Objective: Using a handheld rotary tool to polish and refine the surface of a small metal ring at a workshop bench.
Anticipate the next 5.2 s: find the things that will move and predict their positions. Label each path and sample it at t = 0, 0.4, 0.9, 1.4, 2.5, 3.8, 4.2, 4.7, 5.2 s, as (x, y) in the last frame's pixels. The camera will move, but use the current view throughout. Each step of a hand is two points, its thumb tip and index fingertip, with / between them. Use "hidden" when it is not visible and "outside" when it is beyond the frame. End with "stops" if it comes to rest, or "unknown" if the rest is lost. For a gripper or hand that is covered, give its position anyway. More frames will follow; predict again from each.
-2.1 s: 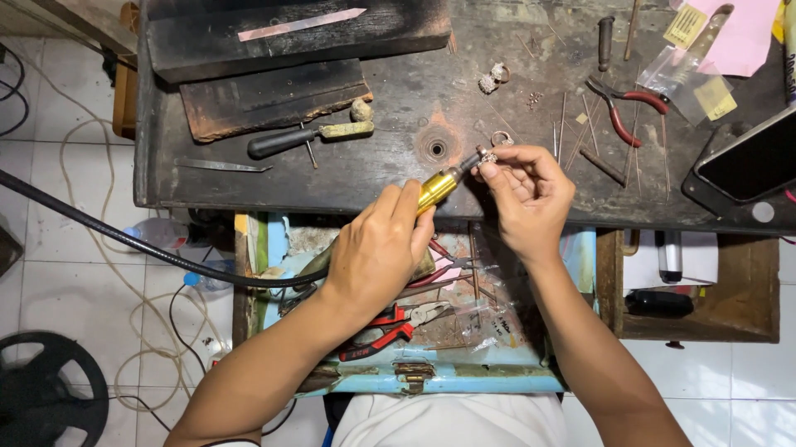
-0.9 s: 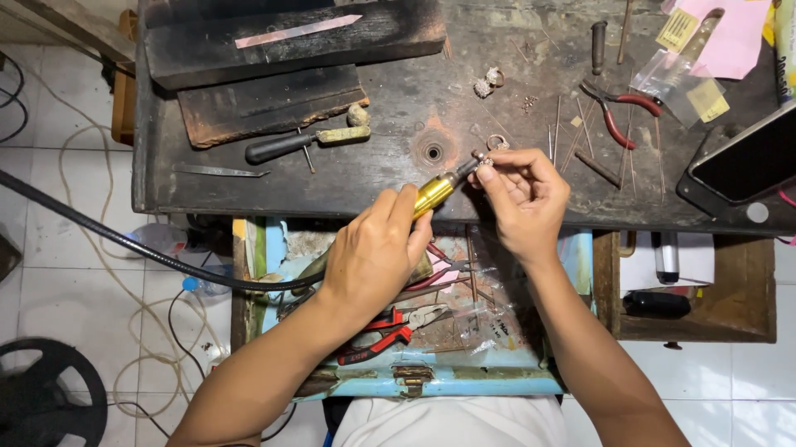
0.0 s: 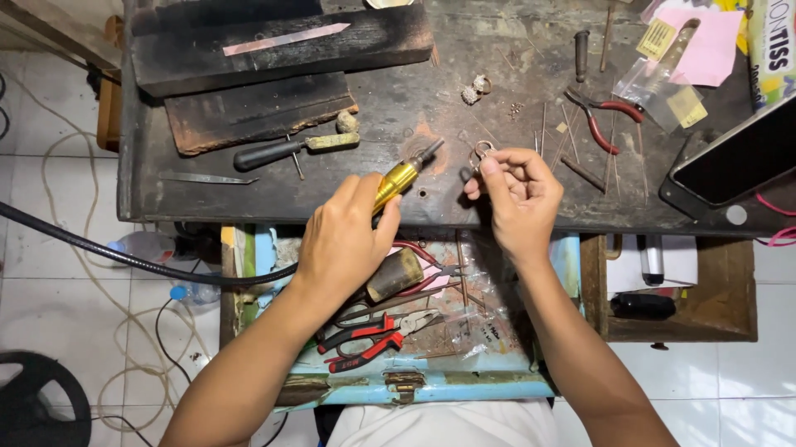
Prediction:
gold rotary tool handpiece: (393, 183) (396, 184) (412, 193) (411, 196) (406, 190) (400, 191) (409, 197) (410, 206) (410, 208)
left hand: (395, 203)/(383, 182) (399, 201)/(386, 184) (413, 210)/(400, 191) (415, 212)/(400, 194) (408, 210)/(392, 191) (403, 209)/(386, 189) (410, 218)/(394, 198) (409, 225)/(394, 205) (408, 227)/(393, 207)
right hand: (489, 159)/(491, 155) (490, 157)/(489, 158) (485, 162)/(487, 155) (484, 166)/(485, 163) (480, 166)/(482, 163) (482, 166)/(483, 143) (470, 174)/(475, 148) stops

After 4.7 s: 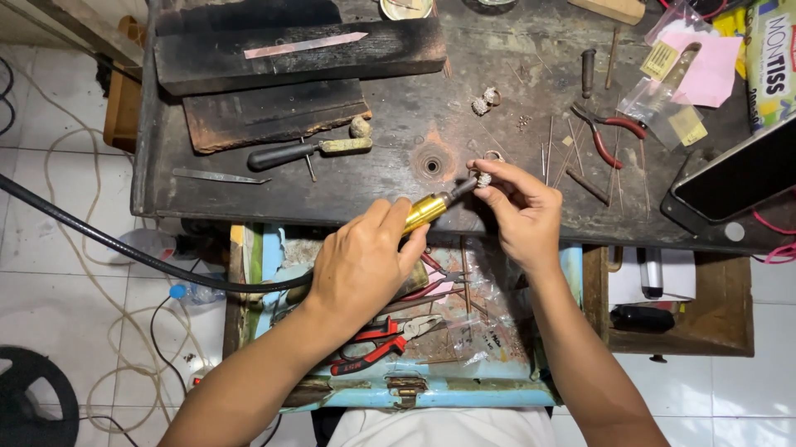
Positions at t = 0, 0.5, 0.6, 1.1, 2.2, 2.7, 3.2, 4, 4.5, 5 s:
gold rotary tool handpiece: (423, 211) (423, 214) (423, 213) (420, 206) (418, 210) (420, 210) (416, 211) (415, 214) (417, 215) (407, 207)
left hand: (421, 230)/(407, 210) (420, 232)/(406, 212) (421, 232)/(406, 211) (421, 227)/(404, 210) (419, 229)/(403, 214) (418, 228)/(402, 215) (416, 228)/(400, 213) (414, 231)/(399, 216) (415, 232)/(400, 215) (407, 224)/(391, 209)

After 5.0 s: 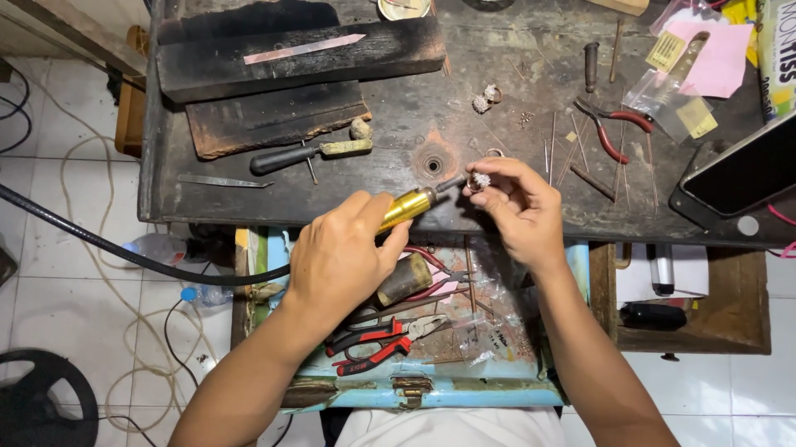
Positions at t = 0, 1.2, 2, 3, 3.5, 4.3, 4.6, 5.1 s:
right hand: (473, 191)/(479, 168) (472, 189)/(472, 167) (473, 195)/(476, 170) (472, 195)/(472, 170) (471, 193)/(469, 168) (467, 197)/(464, 173) stops

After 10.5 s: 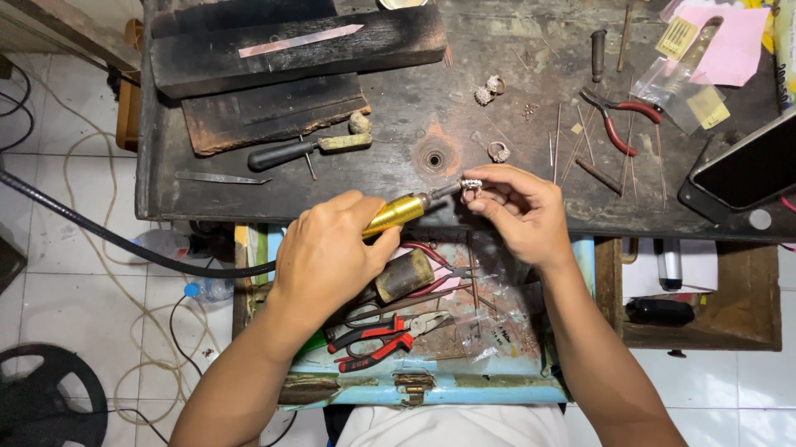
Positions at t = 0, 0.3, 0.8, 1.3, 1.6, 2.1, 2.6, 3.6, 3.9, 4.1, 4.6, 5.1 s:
gold rotary tool handpiece: (398, 212) (405, 219) (397, 212) (399, 204) (408, 208) (416, 213) (413, 210) (416, 215) (412, 210) (413, 212) (404, 203) (413, 211)
left hand: (397, 229)/(383, 222) (402, 231)/(389, 229) (392, 227)/(381, 220) (397, 222)/(385, 211) (405, 224)/(394, 208) (411, 230)/(402, 210) (408, 230)/(397, 209) (408, 233)/(399, 213) (404, 231)/(395, 212) (406, 229)/(396, 211) (397, 223)/(388, 206) (405, 231)/(394, 214)
right hand: (471, 201)/(471, 175) (470, 201)/(471, 176) (472, 199)/(472, 171) (480, 182)/(479, 170) (484, 184)/(490, 165) (473, 189)/(493, 191) (472, 190)/(493, 191) (471, 192)/(489, 187) (470, 193)/(488, 187) (469, 193)/(486, 186) (470, 190)/(484, 178) (471, 189)/(482, 175)

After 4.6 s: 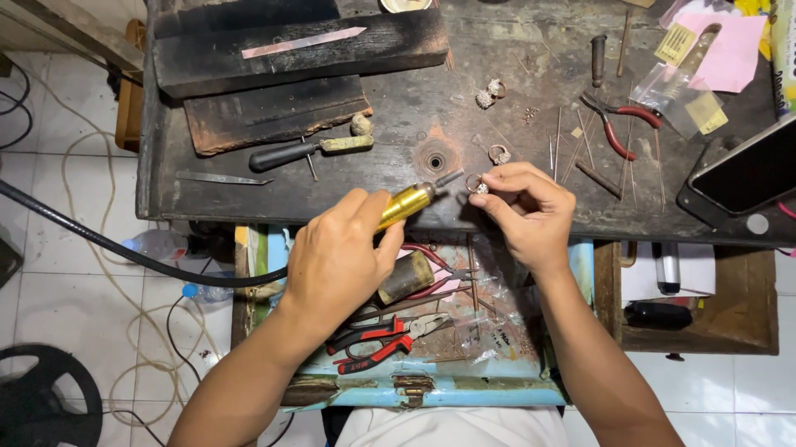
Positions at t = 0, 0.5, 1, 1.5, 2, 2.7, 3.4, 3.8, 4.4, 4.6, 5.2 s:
gold rotary tool handpiece: (405, 204) (414, 212) (407, 203) (419, 217) (413, 217) (414, 222) (414, 222) (414, 220) (407, 213) (414, 220) (410, 214)
left hand: (398, 223)/(389, 206) (406, 232)/(396, 215) (400, 221)/(390, 207) (412, 234)/(402, 218) (406, 235)/(395, 221) (408, 237)/(397, 221) (406, 237)/(396, 221) (407, 239)/(395, 225) (397, 234)/(388, 217) (405, 239)/(397, 223) (399, 233)/(391, 217)

